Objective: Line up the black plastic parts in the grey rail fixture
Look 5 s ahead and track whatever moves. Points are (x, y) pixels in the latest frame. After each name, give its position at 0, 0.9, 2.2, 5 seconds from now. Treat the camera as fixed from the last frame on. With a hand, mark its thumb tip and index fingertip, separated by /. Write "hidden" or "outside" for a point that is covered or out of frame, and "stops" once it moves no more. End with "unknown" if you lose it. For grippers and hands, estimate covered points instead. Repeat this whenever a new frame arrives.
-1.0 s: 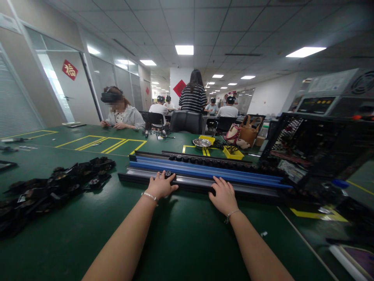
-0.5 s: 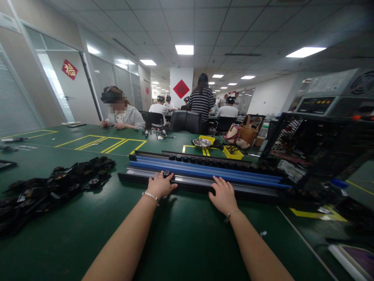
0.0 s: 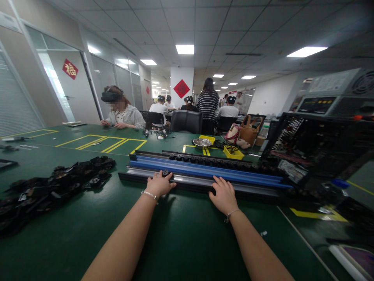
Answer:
small black plastic part: (165, 174) (162, 173) (158, 172) (153, 172)

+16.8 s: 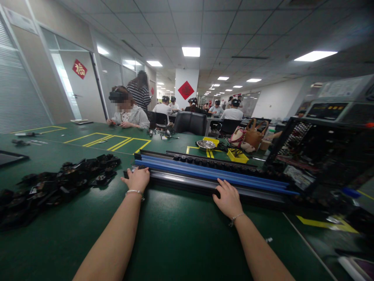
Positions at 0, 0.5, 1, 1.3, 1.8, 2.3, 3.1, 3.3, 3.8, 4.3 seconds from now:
small black plastic part: (142, 168) (140, 168) (140, 167) (138, 168) (137, 167) (135, 166) (133, 167) stops
left hand: (146, 170)/(149, 169) (145, 170)/(147, 168) (144, 170)/(146, 168) (143, 171)/(144, 168) (142, 171)/(143, 168) (141, 170)/(142, 167) (138, 169)/(138, 167) (138, 170)/(138, 167) (137, 169)/(137, 167) (134, 168)/(132, 166)

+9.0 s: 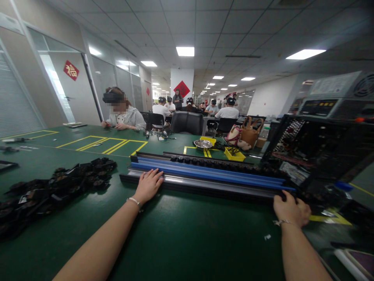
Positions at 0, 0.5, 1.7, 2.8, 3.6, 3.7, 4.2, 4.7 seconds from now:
small black plastic part: (283, 197) hidden (282, 195) (280, 195) (274, 193) (273, 193) (271, 192) (267, 191)

